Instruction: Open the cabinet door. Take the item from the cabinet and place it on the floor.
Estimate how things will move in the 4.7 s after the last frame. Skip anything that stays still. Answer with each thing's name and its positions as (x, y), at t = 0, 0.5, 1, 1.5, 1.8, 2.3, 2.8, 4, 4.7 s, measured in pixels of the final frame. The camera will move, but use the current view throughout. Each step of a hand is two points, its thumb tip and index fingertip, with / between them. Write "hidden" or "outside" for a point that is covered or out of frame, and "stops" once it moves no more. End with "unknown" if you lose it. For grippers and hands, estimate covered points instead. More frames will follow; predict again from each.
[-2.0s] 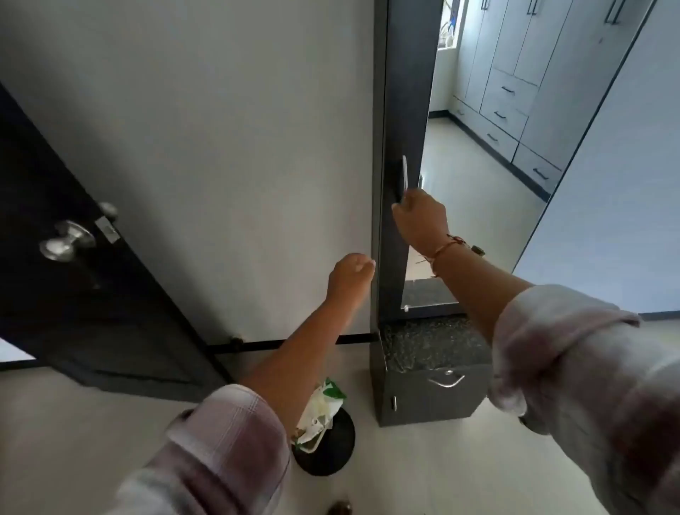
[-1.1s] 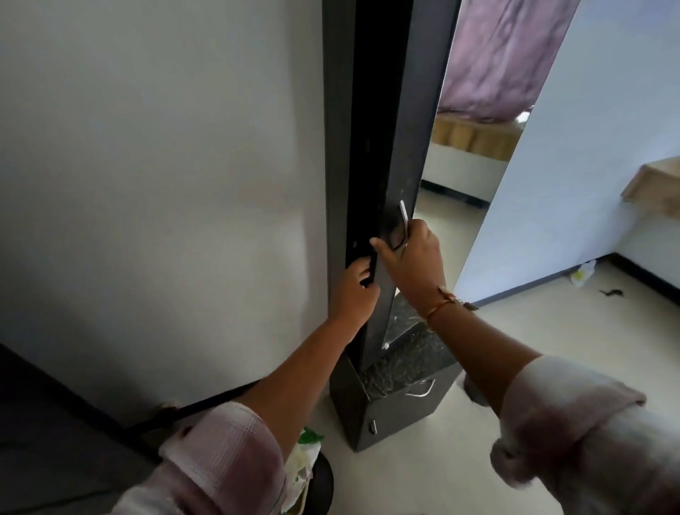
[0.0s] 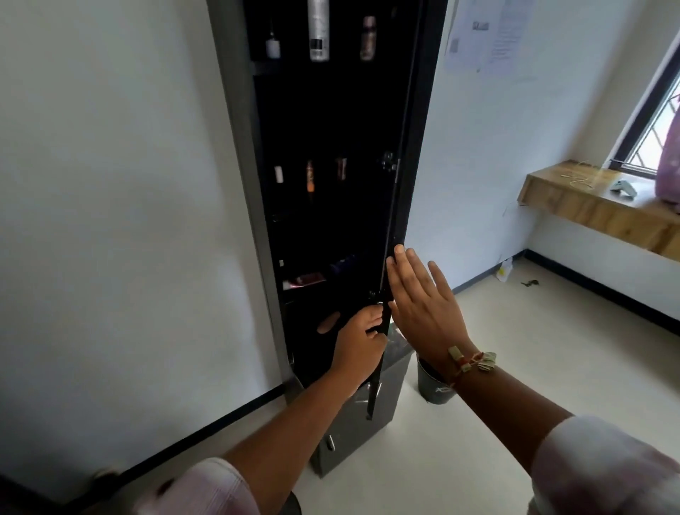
mirrored black cabinet door: (408, 175) (445, 186) (471, 179) (494, 175) (501, 176) (506, 167) (379, 261) stops
left hand: (383, 335)/(383, 307) (445, 330)/(437, 297) (457, 300)/(457, 255) (462, 289)/(462, 237) (464, 288)/(461, 234) (453, 278)/(441, 227) (406, 272)/(395, 238) (305, 281)/(299, 271) (304, 277)/(305, 276)
right hand: (397, 301)/(395, 257) (462, 319)/(457, 268) (500, 295)/(501, 257) (504, 283)/(529, 244) (499, 276)/(536, 236) (473, 264)/(512, 232) (425, 263)/(450, 240) (344, 254)/(356, 252) (334, 253)/(362, 252)

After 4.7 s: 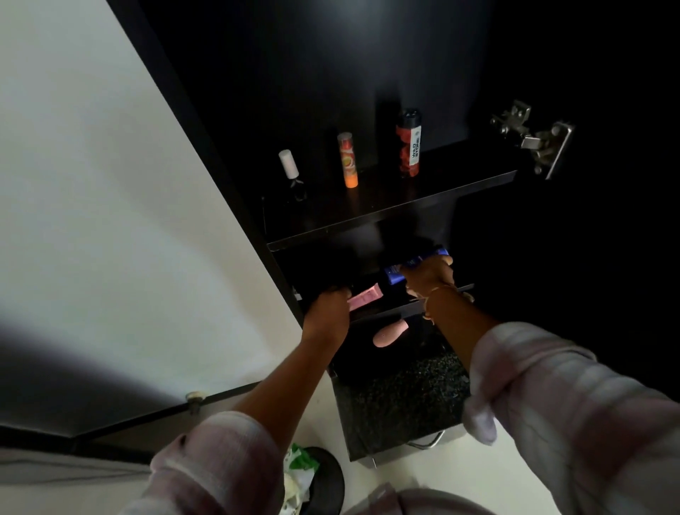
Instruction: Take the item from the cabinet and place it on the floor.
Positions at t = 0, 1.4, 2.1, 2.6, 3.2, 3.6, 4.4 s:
pink squeeze tube: (357, 301) (352, 417) (354, 411) (354, 408) (351, 413) stops
blue lotion bottle: (414, 268) (396, 405) (387, 402) stops
peach oval bottle: (390, 333) (390, 333) (390, 333) (390, 333) (372, 357) (359, 375) (361, 376)
left hand: (344, 302)/(347, 298) (355, 427)/(351, 428) (354, 415)/(344, 419) (354, 410)/(343, 403) (352, 406)/(341, 401) (352, 410)/(339, 404) (369, 391)/(349, 363)
right hand: (399, 264)/(446, 264) (392, 414)/(399, 418) (385, 415)/(398, 407) (387, 363)/(389, 342) unknown

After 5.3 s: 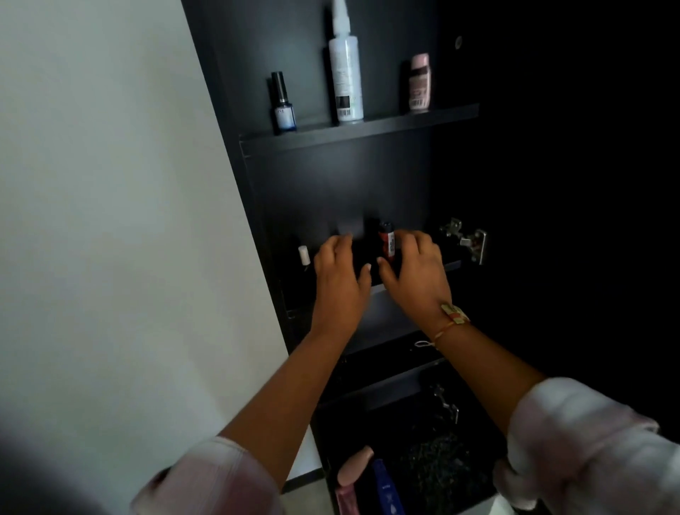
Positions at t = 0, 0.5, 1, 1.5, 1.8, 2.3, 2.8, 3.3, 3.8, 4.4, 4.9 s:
orange lip balm stick: hidden hidden (349, 256) (362, 342) (364, 457) (374, 511) (369, 498) stops
red bottle with black cap: (388, 240) (388, 237) (385, 240) (399, 303) (397, 395) (407, 465) (398, 465) stops
left hand: (367, 265)/(350, 234) (360, 253)/(353, 232) (351, 248)/(351, 231) (364, 334)/(354, 319) (365, 442)/(356, 435) (376, 496)/(371, 494) (366, 486)/(363, 493) (369, 486)/(366, 490) (379, 468)/(373, 457) (373, 328)/(369, 315) (332, 251)/(308, 227)
right hand: (382, 261)/(397, 237) (378, 251)/(386, 221) (373, 249)/(389, 224) (385, 308)/(399, 297) (382, 404)/(393, 393) (404, 479)/(400, 456) (398, 477)/(391, 457) (397, 483)/(392, 459) (399, 466)/(400, 438) (382, 322)/(388, 308) (362, 238)/(365, 230)

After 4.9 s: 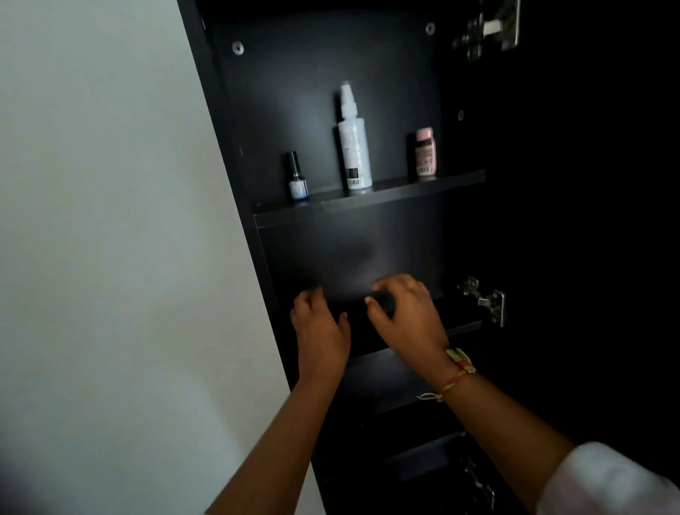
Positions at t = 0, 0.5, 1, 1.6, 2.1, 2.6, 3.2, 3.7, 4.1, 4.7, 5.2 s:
dark nail polish with white cap: (322, 319) (327, 318) (355, 375) outside outside stops
blue nail polish with black cap: (296, 179) (296, 179) (296, 179) (296, 179) (296, 179) (296, 179) (296, 179) (296, 179) (296, 179) (301, 169) (305, 160)
left hand: (343, 312)/(320, 287) (328, 318)/(329, 307) (356, 371)/(354, 358) outside outside outside outside (375, 434)/(361, 391) (345, 281)/(328, 250) (319, 164)/(297, 147) (305, 165)/(298, 148)
right hand: (372, 300)/(376, 291) (352, 330)/(353, 311) (352, 396)/(355, 374) outside outside outside outside (379, 417)/(401, 387) (359, 271)/(383, 241) (337, 148)/(369, 131) (326, 159)/(354, 138)

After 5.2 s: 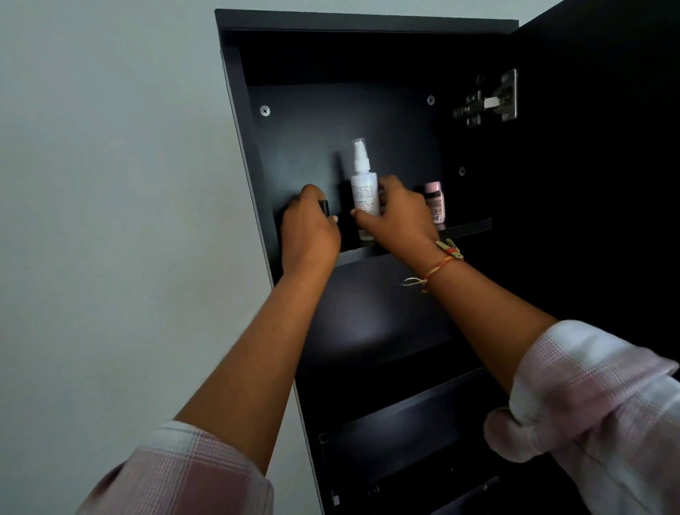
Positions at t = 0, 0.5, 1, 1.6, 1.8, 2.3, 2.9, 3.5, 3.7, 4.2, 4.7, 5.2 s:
blue nail polish with black cap: (325, 210) (341, 246) outside outside outside outside outside hidden hidden hidden hidden hidden
white spray bottle: (364, 187) (394, 214) outside outside outside outside outside stops
left hand: (330, 216)/(323, 200) (343, 240)/(328, 221) outside outside outside outside outside outside outside (440, 413)/(413, 376) (414, 249)/(391, 211) (415, 246)/(389, 224)
right hand: (351, 211)/(374, 190) (375, 235)/(400, 210) outside outside outside outside outside outside outside (450, 407)/(462, 367) (424, 226)/(445, 195) (421, 200)/(430, 189)

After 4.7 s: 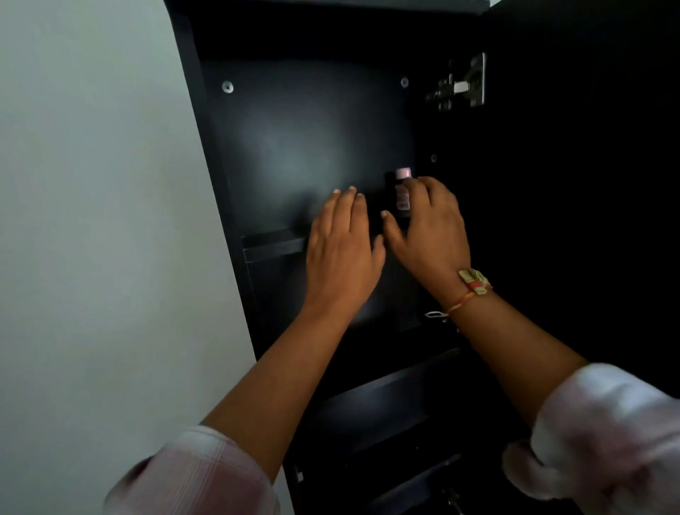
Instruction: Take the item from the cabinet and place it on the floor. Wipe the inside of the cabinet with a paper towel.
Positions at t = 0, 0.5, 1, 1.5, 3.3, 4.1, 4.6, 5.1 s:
small pink bottle with dark band: (403, 189) (403, 179) (394, 184) (418, 370) hidden outside stops
left hand: (377, 235)/(356, 196) (380, 233)/(355, 210) (385, 248)/(367, 215) (411, 417)/(392, 379) outside outside outside outside
right hand: (389, 213)/(411, 182) (391, 186)/(401, 175) (376, 183)/(392, 176) (405, 366)/(411, 359) outside outside outside outside

